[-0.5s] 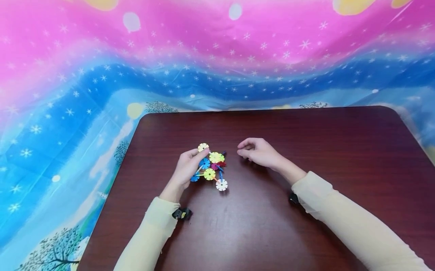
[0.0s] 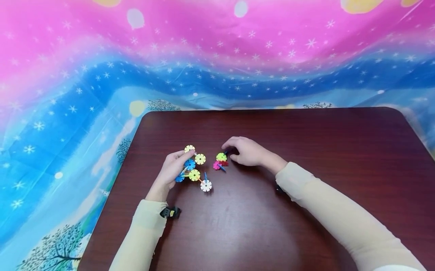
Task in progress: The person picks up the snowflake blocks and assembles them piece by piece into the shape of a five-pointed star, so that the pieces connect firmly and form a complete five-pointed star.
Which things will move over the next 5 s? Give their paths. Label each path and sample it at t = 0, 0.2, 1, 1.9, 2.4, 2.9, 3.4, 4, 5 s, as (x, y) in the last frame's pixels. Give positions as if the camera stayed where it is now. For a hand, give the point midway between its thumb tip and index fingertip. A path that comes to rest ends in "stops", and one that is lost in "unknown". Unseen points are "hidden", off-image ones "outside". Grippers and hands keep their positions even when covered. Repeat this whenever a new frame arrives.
large multicolored snowflake block assembly: (194, 169) (194, 169) (208, 167) (247, 165) (251, 165) (256, 166) stops
yellow and dark blue snowflake piece: (223, 156) (222, 156) (238, 151) (277, 153) (279, 153) (276, 151) (276, 153) (271, 157) (267, 157)
left hand: (196, 155) (197, 157) (212, 152) (254, 151) (257, 151) stops
right hand: (229, 152) (227, 155) (244, 149) (276, 149) (278, 148) (278, 146) (278, 149) (273, 151) (270, 154)

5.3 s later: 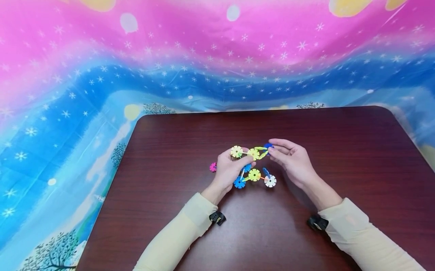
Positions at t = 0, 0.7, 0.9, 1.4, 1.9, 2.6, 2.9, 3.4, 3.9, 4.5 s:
large multicolored snowflake block assembly: (251, 168) (252, 168) (252, 167) (252, 168) (254, 167) (233, 154) (220, 149) (222, 146) (236, 152) (248, 159)
yellow and dark blue snowflake piece: (266, 150) (267, 148) (267, 148) (267, 147) (266, 147) (241, 132) (224, 126) (216, 125) (228, 132) (242, 138)
orange snowflake block: hidden hidden hidden hidden hidden (252, 153) (251, 153) (253, 154) (265, 146) (264, 147)
left hand: (254, 154) (255, 155) (255, 154) (256, 156) (256, 155) (230, 139) (215, 135) (213, 138) (228, 140) (244, 147)
right hand: (271, 146) (272, 142) (271, 141) (270, 141) (269, 140) (259, 147) (253, 153) (256, 154) (269, 144) (271, 143)

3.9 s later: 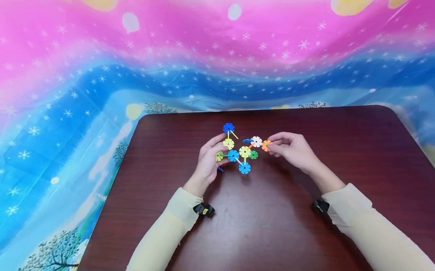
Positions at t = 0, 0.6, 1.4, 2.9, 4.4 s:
large multicolored snowflake block assembly: (237, 151) (250, 158) (254, 166) (244, 168) (185, 186)
yellow and dark blue snowflake piece: (230, 132) (243, 137) (248, 144) (231, 147) (183, 163)
orange snowflake block: (266, 145) (266, 146) (262, 152) (245, 153) (191, 173)
left hand: (229, 140) (245, 147) (254, 147) (239, 148) (188, 168)
right hand: (270, 144) (272, 143) (264, 149) (255, 147) (221, 166)

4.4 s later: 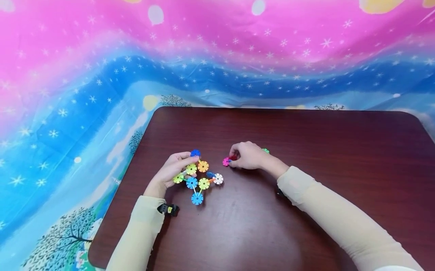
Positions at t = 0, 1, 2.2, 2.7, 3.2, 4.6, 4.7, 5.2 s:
large multicolored snowflake block assembly: (196, 178) (236, 177) (258, 166) (261, 164) (262, 161) (246, 154) (247, 154) (256, 150)
yellow and dark blue snowflake piece: (196, 156) (237, 153) (249, 145) (249, 143) (249, 143) (226, 141) (226, 141) (234, 153)
orange snowflake block: (203, 166) (244, 165) (261, 154) (263, 150) (263, 147) (241, 141) (242, 141) (245, 143)
pink, red and blue snowflake piece: (228, 161) (267, 150) (281, 145) (281, 141) (280, 140) (253, 132) (254, 131) (250, 129)
green snowflake block: (266, 151) (266, 151) (266, 151) (266, 151) (266, 151) (266, 151) (266, 151) (275, 146)
left hand: (200, 161) (244, 156) (261, 153) (263, 149) (263, 147) (240, 137) (240, 137) (246, 139)
right hand: (232, 162) (265, 151) (279, 143) (279, 138) (278, 137) (268, 153) (268, 154) (272, 154)

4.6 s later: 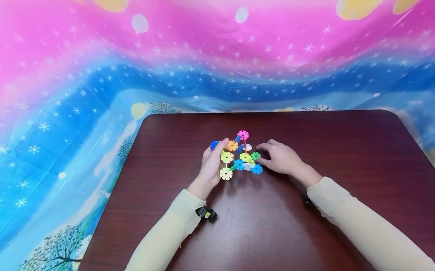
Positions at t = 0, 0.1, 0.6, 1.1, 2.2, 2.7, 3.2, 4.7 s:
large multicolored snowflake block assembly: (237, 158) (238, 158) (247, 154) (250, 157) (254, 164) (256, 166) (262, 172) (264, 170)
yellow and dark blue snowflake piece: (216, 146) (217, 146) (225, 158) (227, 166) (239, 170) hidden hidden hidden
orange snowflake block: (232, 145) (232, 146) (236, 148) (236, 152) (247, 157) (249, 158) (248, 160) (245, 156)
pink, red and blue snowflake piece: (243, 136) (243, 136) (239, 133) (235, 137) (245, 140) (245, 142) (252, 147) (248, 143)
green snowflake block: (256, 157) (256, 157) (264, 150) (275, 142) (261, 150) (260, 151) (263, 162) (261, 154)
left hand: (231, 142) (231, 141) (236, 143) (240, 146) (253, 145) (253, 146) (261, 158) (257, 153)
right hand: (259, 156) (259, 157) (263, 156) (279, 143) (264, 149) (263, 150) (271, 139) (274, 153)

